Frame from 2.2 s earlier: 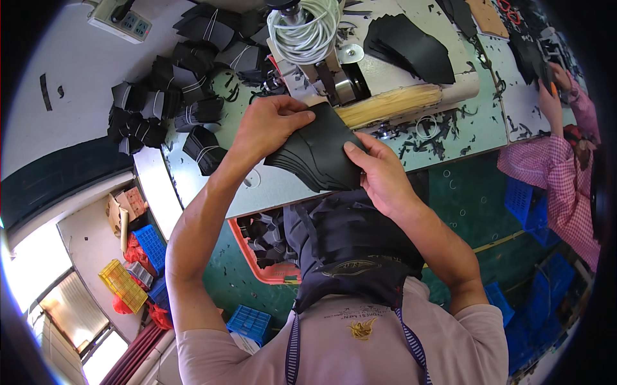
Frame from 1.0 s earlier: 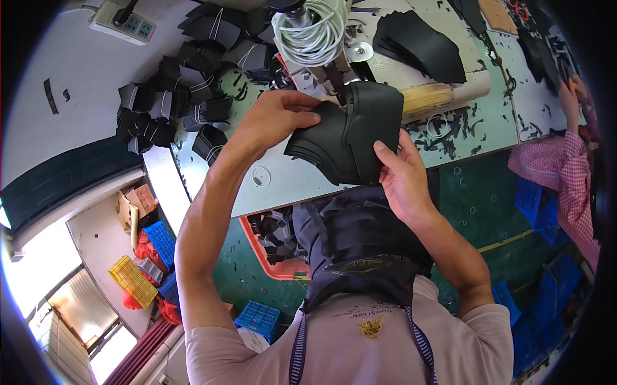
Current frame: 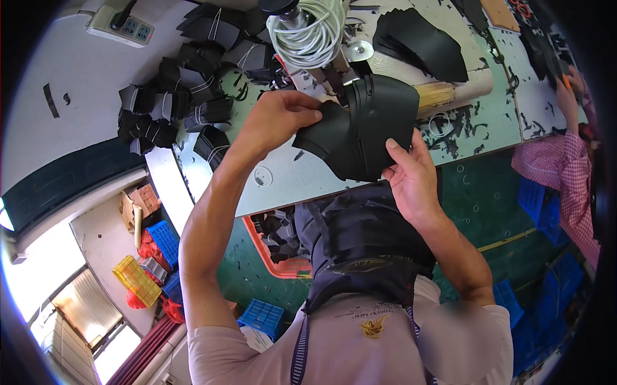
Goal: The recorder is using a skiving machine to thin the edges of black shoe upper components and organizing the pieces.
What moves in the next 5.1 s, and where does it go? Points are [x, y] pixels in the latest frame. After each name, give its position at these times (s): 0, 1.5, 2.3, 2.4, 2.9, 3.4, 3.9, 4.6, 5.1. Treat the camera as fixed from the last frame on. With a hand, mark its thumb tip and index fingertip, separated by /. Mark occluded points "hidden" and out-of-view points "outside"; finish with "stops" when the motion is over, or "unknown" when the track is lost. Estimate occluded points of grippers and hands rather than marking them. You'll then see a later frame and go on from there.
stack of black shoe upper pieces: [359, 129] [321, 183] [337, 140] [339, 136] [345, 139] [348, 137] [354, 134] [349, 141] [326, 143]
left hand: [322, 109]/[317, 106] [310, 168]/[304, 148] [323, 109]/[318, 99] [324, 108]/[317, 96] [325, 107]/[319, 105] [325, 107]/[321, 97] [322, 112]/[320, 107] [326, 106]/[317, 102] [354, 265]/[365, 225]
right hand: [391, 140]/[389, 121] [325, 198]/[318, 184] [354, 141]/[341, 133] [358, 139]/[345, 130] [361, 144]/[353, 131] [362, 145]/[361, 128] [368, 145]/[368, 128] [367, 156]/[365, 139] [366, 272]/[349, 252]

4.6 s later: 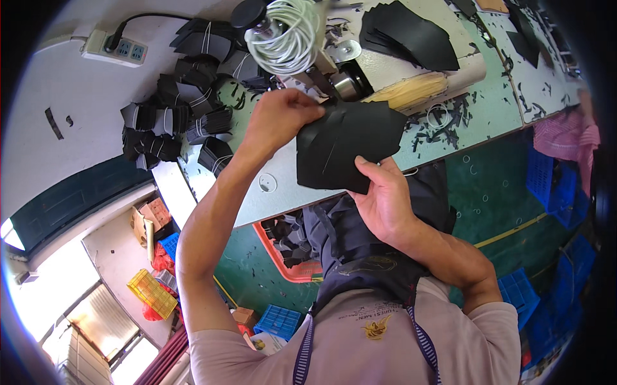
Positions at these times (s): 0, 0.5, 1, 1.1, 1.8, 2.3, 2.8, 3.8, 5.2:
stack of black shoe upper pieces: [345, 142] [323, 146] [302, 151] [294, 146] [308, 139] [300, 139] [316, 132] [307, 132] [403, 125]
fanned stack of black shoe upper pieces: [409, 36] [409, 36] [409, 36] [409, 36] [409, 36] [409, 36] [409, 36] [409, 36] [427, 72]
left hand: [320, 109]/[312, 107] [359, 265]/[367, 224] [311, 130]/[312, 122] [305, 121]/[306, 117] [313, 120]/[314, 111] [314, 117]/[311, 108] [317, 117]/[315, 107] [308, 112]/[303, 112] [389, 129]/[387, 104]
right hand: [363, 156]/[360, 139] [372, 271]/[355, 252] [359, 127]/[360, 119] [374, 112]/[371, 95] [381, 101]/[365, 88] [390, 101]/[370, 86] [385, 99]/[362, 85] [404, 106]/[378, 90] [419, 126]/[421, 78]

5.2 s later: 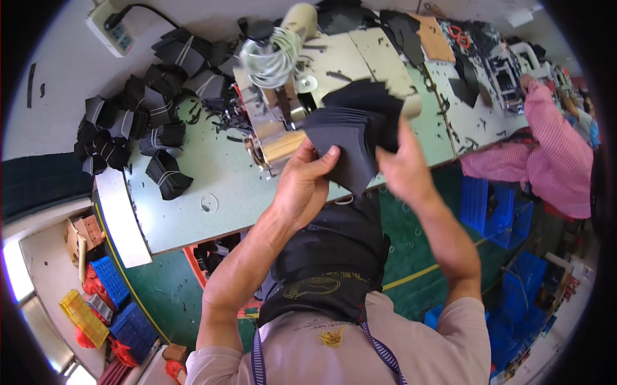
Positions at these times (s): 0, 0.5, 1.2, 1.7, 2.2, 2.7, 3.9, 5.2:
stack of black shoe upper pieces: [344, 144] [293, 287] [228, 258] [220, 269] [254, 293] [229, 261] hidden hidden
fanned stack of black shoe upper pieces: [368, 102] [282, 167] [205, 234] [204, 253] [248, 295] [227, 263] hidden hidden
bundle of black shoe upper pieces: [169, 175] [169, 175] [169, 175] [169, 175] [169, 175] [169, 175] [215, 217] [243, 231]
white rubber band: hidden [344, 199] hidden hidden [251, 290] [229, 263] hidden hidden
white rubber band: [167, 176] [167, 176] [167, 176] [167, 176] [167, 176] [167, 176] [212, 228] [240, 234]
left hand: [332, 146]/[332, 127] [285, 297]/[279, 249] [222, 278]/[210, 252] [229, 286]/[213, 254] [251, 304]/[256, 276] [236, 268]/[222, 262] [227, 243]/[202, 226] [252, 256]/[237, 240]
right hand: [358, 146]/[363, 107] [347, 186]/[346, 182] [230, 230]/[223, 226] [231, 220]/[223, 229] [231, 268]/[238, 267] [217, 255]/[209, 235] [224, 231]/[201, 220] [243, 238]/[242, 236]

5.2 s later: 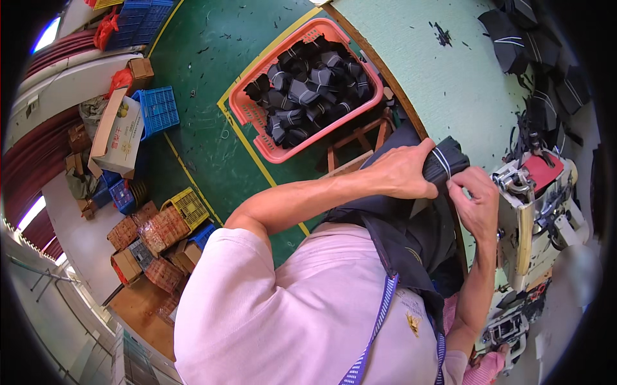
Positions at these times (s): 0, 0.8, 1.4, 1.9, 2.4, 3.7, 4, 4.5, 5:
bundle of black shoe upper pieces: [443, 164] [427, 159] [458, 105] [450, 109] [438, 90] [433, 82] [441, 86] [410, 63] [433, 78]
loose black shoe upper pieces: hidden hidden hidden hidden [476, 126] [504, 135] stops
white rubber band: [442, 162] [444, 194] hidden hidden hidden hidden hidden hidden hidden
left hand: [431, 193]/[428, 152] [418, 164]/[425, 130] [451, 124]/[444, 88] [454, 132]/[456, 93] [438, 91]/[445, 73] [439, 100]/[441, 81] [442, 99]/[449, 88] [424, 89]/[416, 60] [438, 91]/[442, 79]
right hand: [455, 183]/[457, 182] [457, 210]/[458, 210] [464, 131]/[464, 129] [462, 116]/[462, 123] [487, 133]/[489, 131] [471, 118]/[468, 117] [462, 116]/[477, 115] [448, 85]/[467, 89] [482, 122]/[479, 122]

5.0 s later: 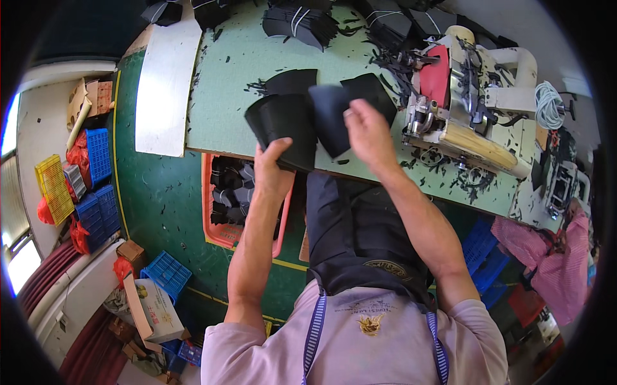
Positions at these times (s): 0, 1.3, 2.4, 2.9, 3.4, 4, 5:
bundle of black shoe upper pieces: [282, 129] [296, 130] [289, 131] [272, 131] [285, 126] [291, 123] [280, 129]
left hand: [289, 141]/[288, 122] [300, 143]/[295, 122] [295, 141]/[295, 128] [285, 135]/[279, 120] [301, 140]/[297, 134] [285, 132]/[285, 117] [279, 141]/[280, 129]
right hand: [346, 112]/[348, 111] [324, 126]/[326, 124] [329, 120]/[331, 120] [308, 130]/[320, 126] [305, 131]/[306, 128] [330, 125]/[336, 117] [300, 125]/[311, 114]

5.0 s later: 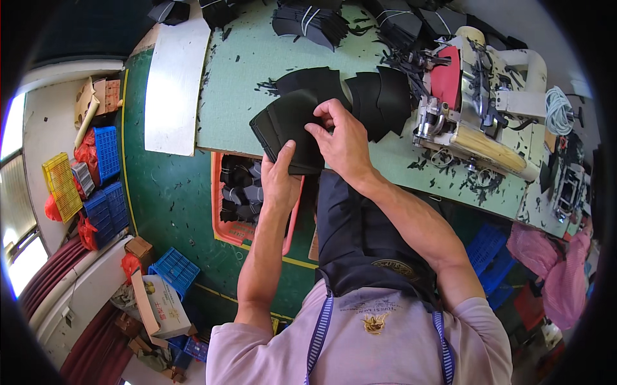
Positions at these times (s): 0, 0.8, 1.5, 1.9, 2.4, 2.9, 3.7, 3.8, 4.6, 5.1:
bundle of black shoe upper pieces: [289, 130] [308, 130] [287, 132] [299, 131] [294, 126] [300, 126] [301, 122] [326, 108] [301, 97] [352, 127]
left hand: [289, 142]/[289, 129] [302, 136]/[307, 129] [293, 142]/[287, 134] [300, 139]/[307, 133] [285, 132]/[290, 123] [297, 138]/[308, 137] [303, 145]/[290, 122] [336, 148]/[315, 113] [306, 108]/[282, 88] [316, 100]/[343, 87]
right hand: [310, 125]/[321, 114] [336, 123]/[338, 123] [302, 133]/[320, 115] [350, 114]/[352, 116] [321, 133]/[333, 125] [316, 126]/[323, 121] [308, 130]/[321, 109] [331, 121]/[336, 114] [325, 118]/[337, 91] [374, 144]/[362, 122]

